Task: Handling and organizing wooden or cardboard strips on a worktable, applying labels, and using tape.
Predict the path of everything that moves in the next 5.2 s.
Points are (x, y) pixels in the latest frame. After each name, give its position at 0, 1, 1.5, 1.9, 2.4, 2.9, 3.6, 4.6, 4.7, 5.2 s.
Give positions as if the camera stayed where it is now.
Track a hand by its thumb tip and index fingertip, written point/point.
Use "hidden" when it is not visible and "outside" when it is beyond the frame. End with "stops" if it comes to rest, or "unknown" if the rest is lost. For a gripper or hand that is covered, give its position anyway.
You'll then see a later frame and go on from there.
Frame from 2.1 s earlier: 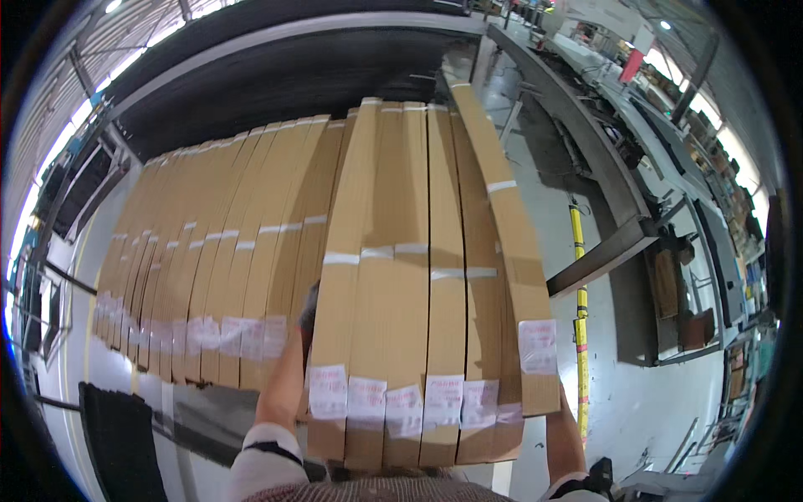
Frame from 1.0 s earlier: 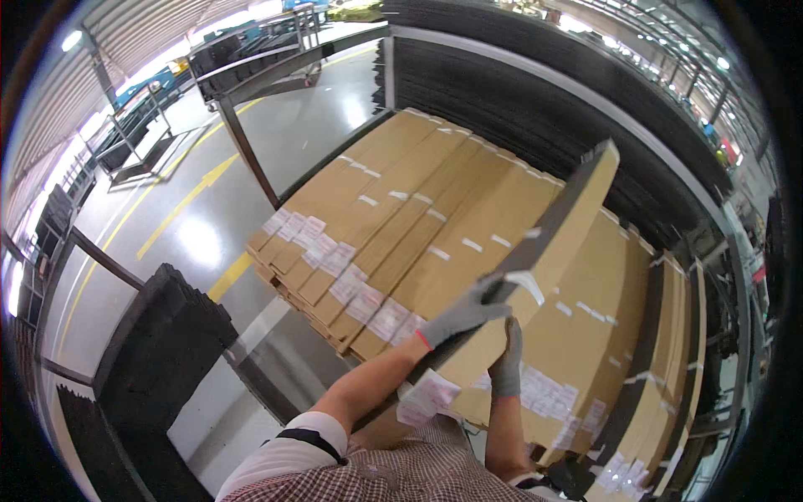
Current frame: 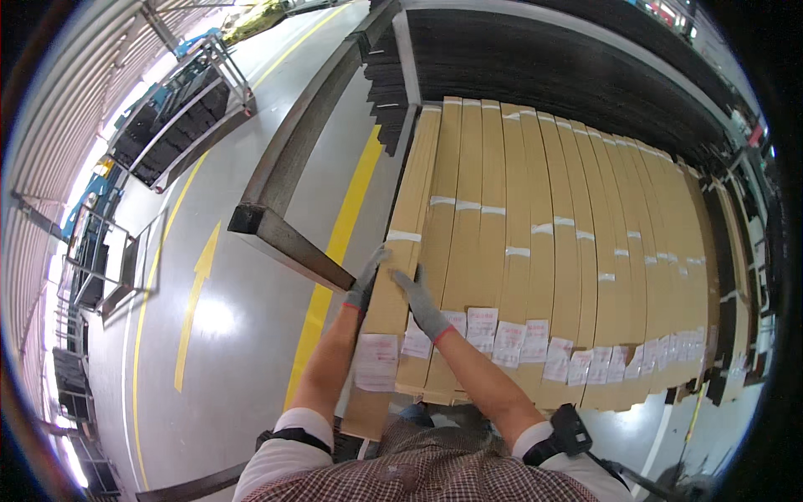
left hand: (382, 252)/(387, 244) (416, 245)/(408, 236) (452, 264)/(431, 238) (451, 264)/(429, 238) (436, 264)/(430, 244) (406, 333)/(420, 318) (506, 384)/(506, 373) (592, 382)/(566, 369) (593, 386)/(573, 370) (618, 400)/(618, 384)
right hand: (389, 280)/(392, 269) (572, 296)/(571, 281) (462, 124)/(472, 106) (490, 126)/(506, 114) (537, 308)/(541, 286) (498, 471)/(501, 466) (508, 479)/(508, 476) (559, 495)/(558, 492) (565, 495)/(563, 492) (621, 475)/(620, 472)

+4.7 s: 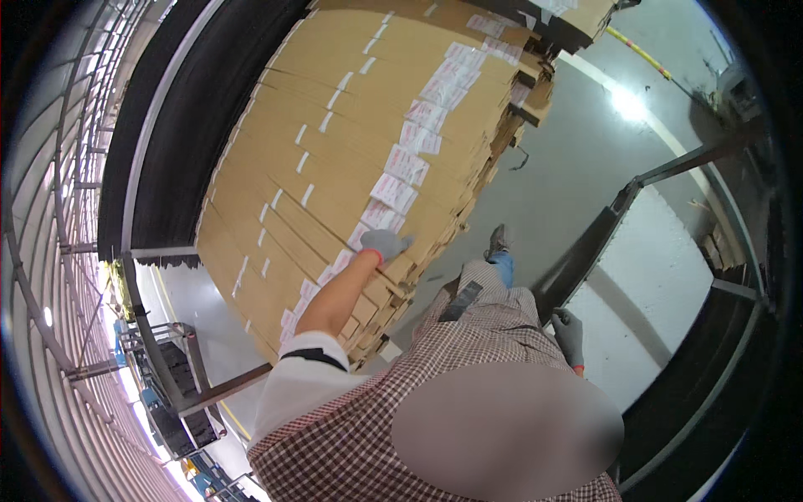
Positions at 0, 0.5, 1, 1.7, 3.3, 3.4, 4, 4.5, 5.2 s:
left hand: (418, 240)/(393, 250) (455, 217)/(444, 204) (463, 148)/(441, 148) (482, 79)/(466, 99) (520, 36)/(518, 38) (523, 48)/(525, 49) (505, 17)/(504, 17) (522, 28)/(506, 32) (483, 17)/(450, 12)
right hand: (555, 315)/(556, 311) (593, 237)/(592, 233) (615, 214)/(613, 212) (659, 182)/(655, 182) (605, 24)/(596, 20) (606, 26)/(598, 24) (584, 2)/(579, 2) outside outside

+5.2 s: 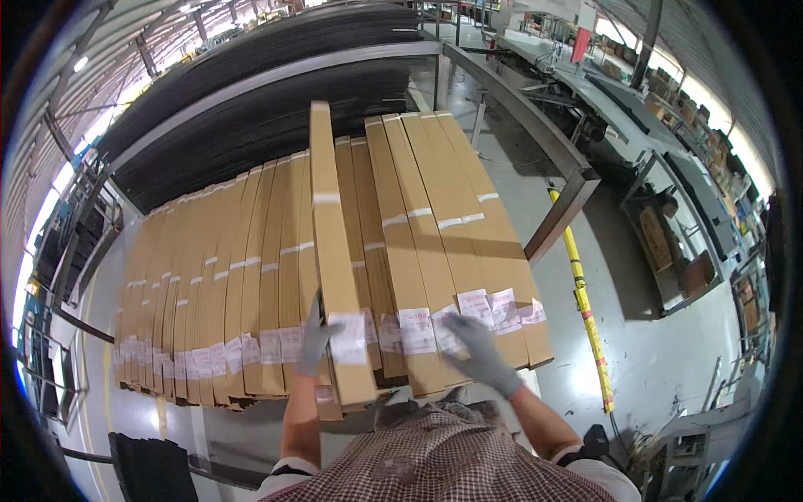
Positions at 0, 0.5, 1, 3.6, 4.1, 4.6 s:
long taped bundle of tan strips with label: (330, 226) (314, 255) (328, 252) hidden hidden hidden
row of taped tan strip bundles: (445, 238) (442, 238) (498, 249) hidden hidden hidden
left hand: (346, 329)/(336, 296) (357, 334)/(356, 328) (332, 349)/(325, 350) (732, 300)/(732, 301) (755, 348)/(754, 350) (749, 362)/(748, 362)
right hand: (448, 351)/(453, 317) (535, 313)/(536, 305) (548, 352)/(535, 333) (741, 345)/(739, 344) (746, 367)/(746, 367) (742, 397)/(741, 398)

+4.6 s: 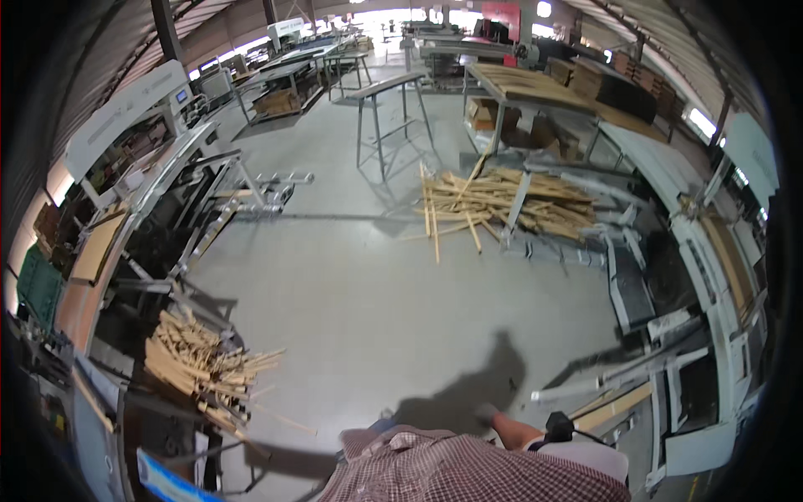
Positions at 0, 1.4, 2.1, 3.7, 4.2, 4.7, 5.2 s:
bunch of thin tan strips: hidden (558, 105) (558, 105) (538, 106) (487, 104) (493, 115) hidden
left hand: (357, 479)/(358, 479) (400, 93)/(401, 97) (433, 90)/(432, 91) (549, 100)/(551, 103) (487, 97)/(483, 97) (491, 111)/(488, 117) (462, 172)/(458, 172)
right hand: (473, 415)/(471, 412) (468, 135)/(469, 139) (535, 102)/(539, 104) (499, 72)/(508, 79) (419, 77)/(425, 79) (441, 84)/(446, 83) (395, 117)/(396, 126)

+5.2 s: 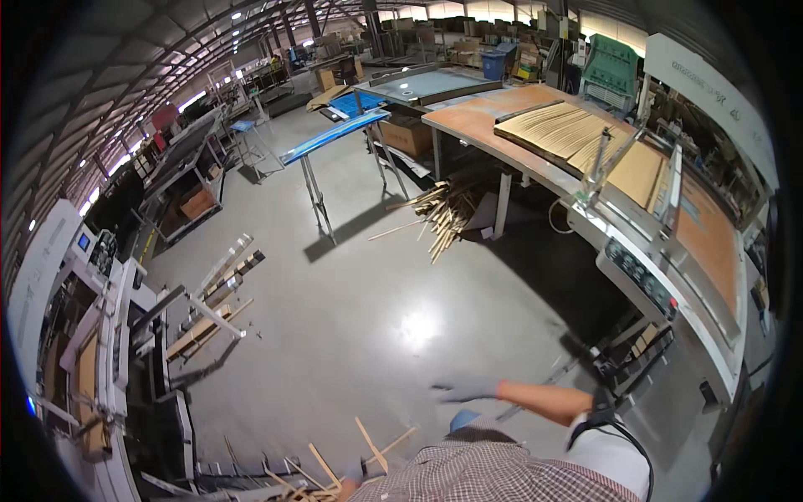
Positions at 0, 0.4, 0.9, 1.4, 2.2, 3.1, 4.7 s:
bunch of long tan and gray strips: (458, 92) (458, 92) (458, 92) (458, 92) (413, 105) (402, 72) (404, 105)
left hand: (360, 446)/(369, 452) (348, 288)/(343, 290) (341, 222)/(333, 224) (376, 139)/(380, 130) (406, 110)/(410, 114) (395, 74)/(403, 74) (395, 112)/(400, 117)
right hand: (441, 401)/(431, 389) (430, 247)/(429, 245) (382, 204)/(379, 207) (396, 125)/(402, 127) (373, 126)/(383, 130) (386, 92)/(399, 90) (388, 114)/(395, 116)

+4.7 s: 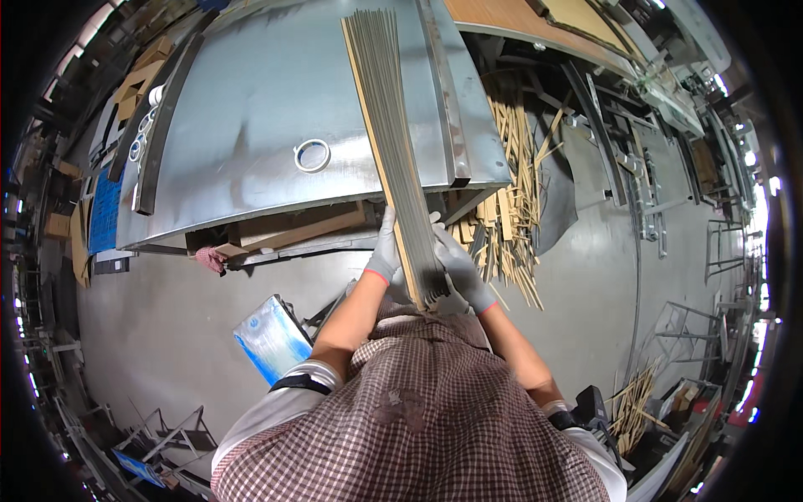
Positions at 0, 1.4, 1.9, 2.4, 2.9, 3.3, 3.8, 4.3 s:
bunch of long tan and gray strips: (394, 163) (393, 171) (410, 158) (445, 146) (685, 284) (703, 360) (706, 309) (587, 336)
bunch of tan and gray strips: hidden hidden hidden hidden (402, 111) (353, 88) (385, 87) (415, 70)
left hand: (395, 206)/(425, 209) (399, 222)/(416, 226) (417, 198)/(447, 205) (464, 193)/(474, 193) (414, 81)/(425, 82) (385, 100)/(363, 111) (398, 131)/(383, 125) (595, 342)/(594, 349)
right hand: (436, 249)/(433, 226) (433, 269)/(422, 251) (449, 280)/(467, 243) (470, 259)/(493, 230) (638, 284)/(660, 264) (643, 324)/(658, 322) (601, 371)/(621, 364) (565, 382)/(563, 381)

